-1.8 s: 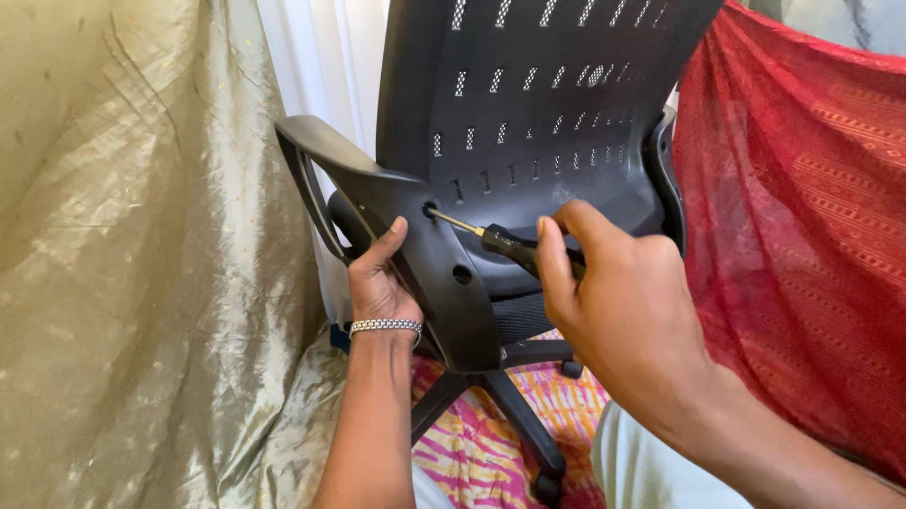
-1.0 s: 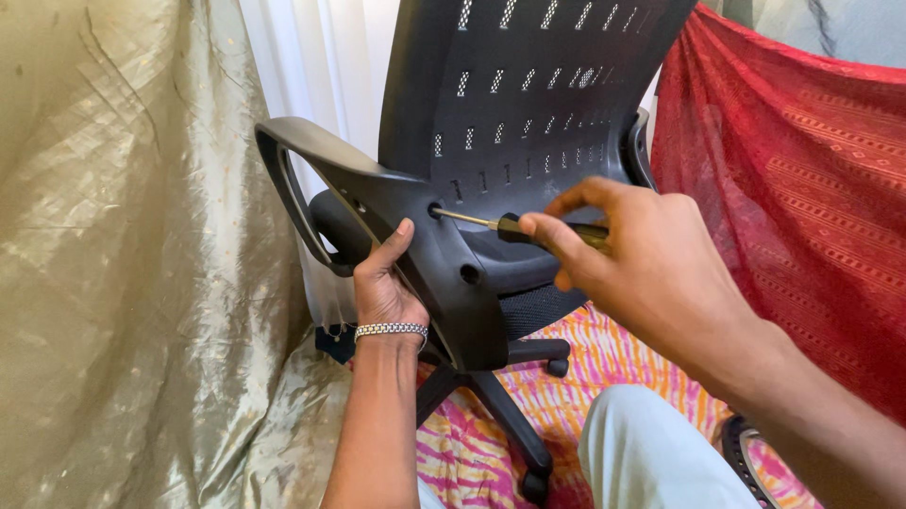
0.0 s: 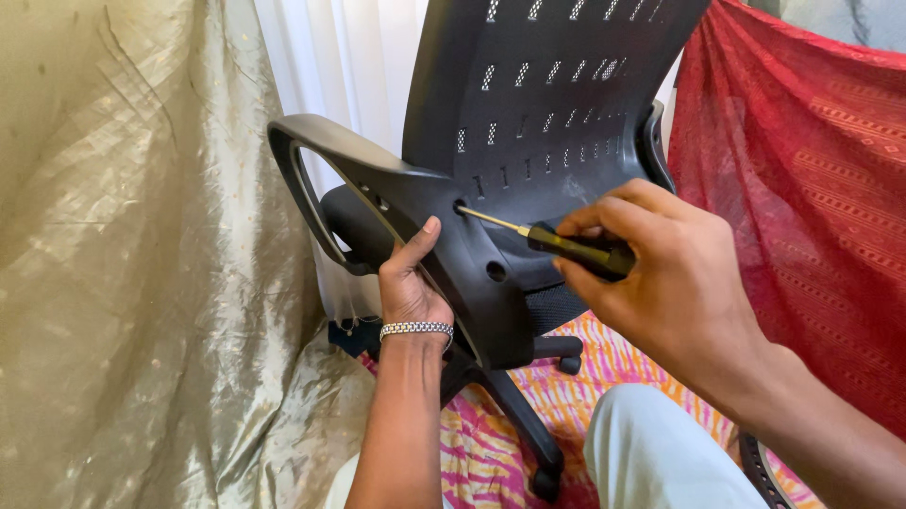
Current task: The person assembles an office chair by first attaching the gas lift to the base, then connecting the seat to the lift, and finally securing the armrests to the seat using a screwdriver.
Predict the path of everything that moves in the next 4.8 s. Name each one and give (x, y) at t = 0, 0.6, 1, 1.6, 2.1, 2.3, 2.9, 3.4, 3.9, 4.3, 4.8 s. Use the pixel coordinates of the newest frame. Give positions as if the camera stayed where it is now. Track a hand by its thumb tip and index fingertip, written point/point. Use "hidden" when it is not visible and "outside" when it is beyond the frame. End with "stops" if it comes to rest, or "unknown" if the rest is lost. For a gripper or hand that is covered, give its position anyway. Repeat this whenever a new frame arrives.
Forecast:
black-handled screwdriver: (545, 238) (546, 237) (549, 221) (549, 230) (546, 239) (543, 241) (561, 224) (551, 235) (548, 234) (556, 229) (557, 229)
right hand: (571, 262)/(578, 228) (564, 280)/(573, 210) (574, 242)/(576, 200) (562, 270)/(563, 204) (573, 264)/(578, 247) (563, 230)/(535, 258) (589, 248)/(558, 192) (583, 258)/(564, 221) (574, 234)/(574, 239) (589, 209)/(591, 237) (593, 209)/(596, 232)

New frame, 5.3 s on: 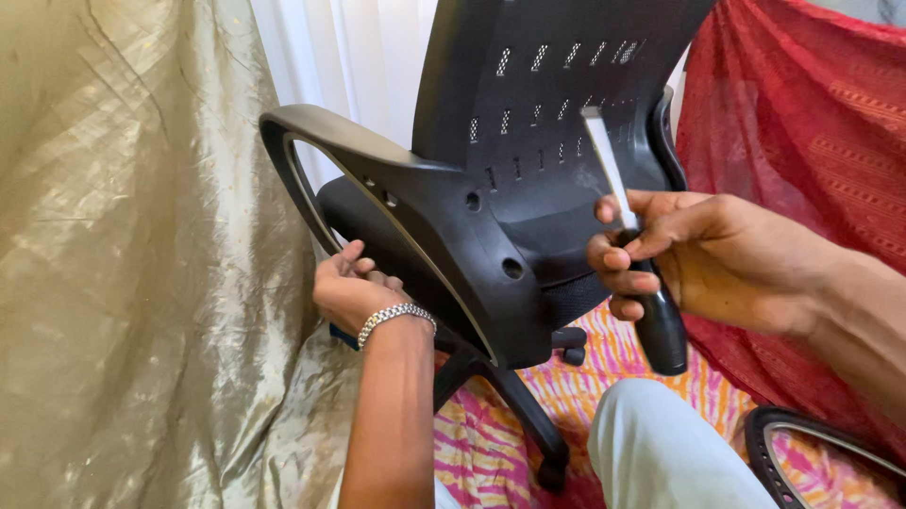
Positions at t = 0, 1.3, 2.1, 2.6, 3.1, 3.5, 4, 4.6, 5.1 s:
black-handled screwdriver: (633, 243) (672, 229) (730, 209) (745, 230) (765, 208) (776, 214) (755, 218) (736, 212) (718, 269)
black office chair: (521, 201) (507, 196) (479, 193) (486, 176) (497, 162) (489, 155) (500, 127) (487, 143) (480, 149)
small silver screw: hidden hidden (653, 201) (672, 197) (691, 193) (705, 190) (685, 197) (683, 203) (682, 208)
left hand: (340, 258)/(357, 247) (482, 294)/(510, 239) (526, 239)/(529, 266) (542, 205)/(561, 256) (657, 200)/(632, 236) (670, 183)/(658, 153) (695, 262)/(677, 181) (681, 271)/(664, 160) (677, 274)/(675, 172)
right hand: (634, 250)/(606, 225) (611, 220)/(619, 222) (658, 208)/(651, 200) (691, 204)/(694, 204) (706, 187)/(710, 184) (714, 195)/(710, 189) (696, 203)/(698, 208) (683, 201)/(697, 201) (714, 286)/(735, 249)

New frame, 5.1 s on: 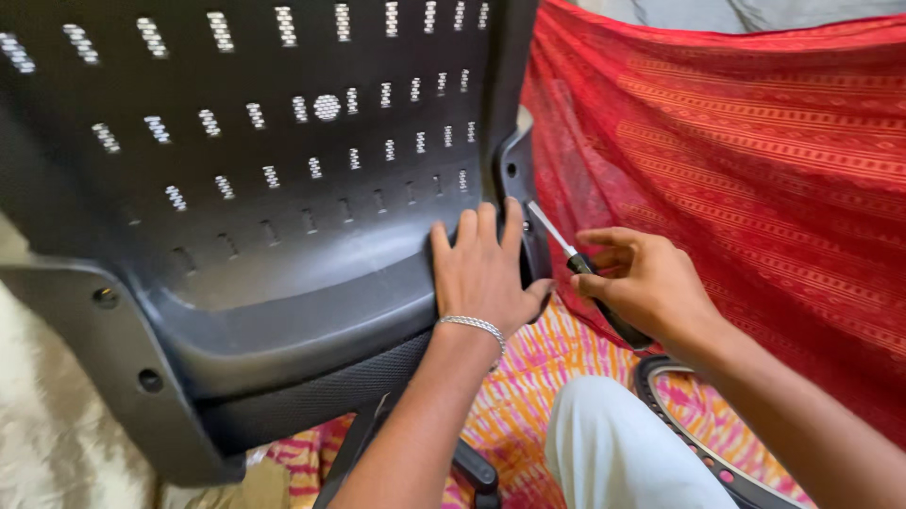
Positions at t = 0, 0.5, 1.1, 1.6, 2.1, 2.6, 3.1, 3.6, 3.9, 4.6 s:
black-handled screwdriver: (582, 266) (588, 286) (577, 279) (583, 248) (587, 245) (577, 255) (580, 246) (585, 244) stops
black office chair: (319, 240) (324, 233) (308, 243) (319, 191) (322, 183) (320, 166) (321, 174) stops
small silver screw: (527, 226) (530, 226) (519, 231) (525, 203) stops
left hand: (549, 286)/(507, 198) (551, 284)/(511, 199) (522, 200)/(527, 140) (485, 214)/(511, 129) (491, 217)/(520, 136) (507, 206)/(513, 150) (486, 209)/(521, 147) stops
right hand: (583, 284)/(588, 242) (587, 298)/(588, 282) (579, 304)/(596, 261) (596, 266)/(590, 242) (598, 279)/(590, 242) (586, 277)/(588, 269) (610, 235)/(609, 255) (604, 244)/(612, 239) (583, 268)/(614, 227) (601, 271)/(611, 247)

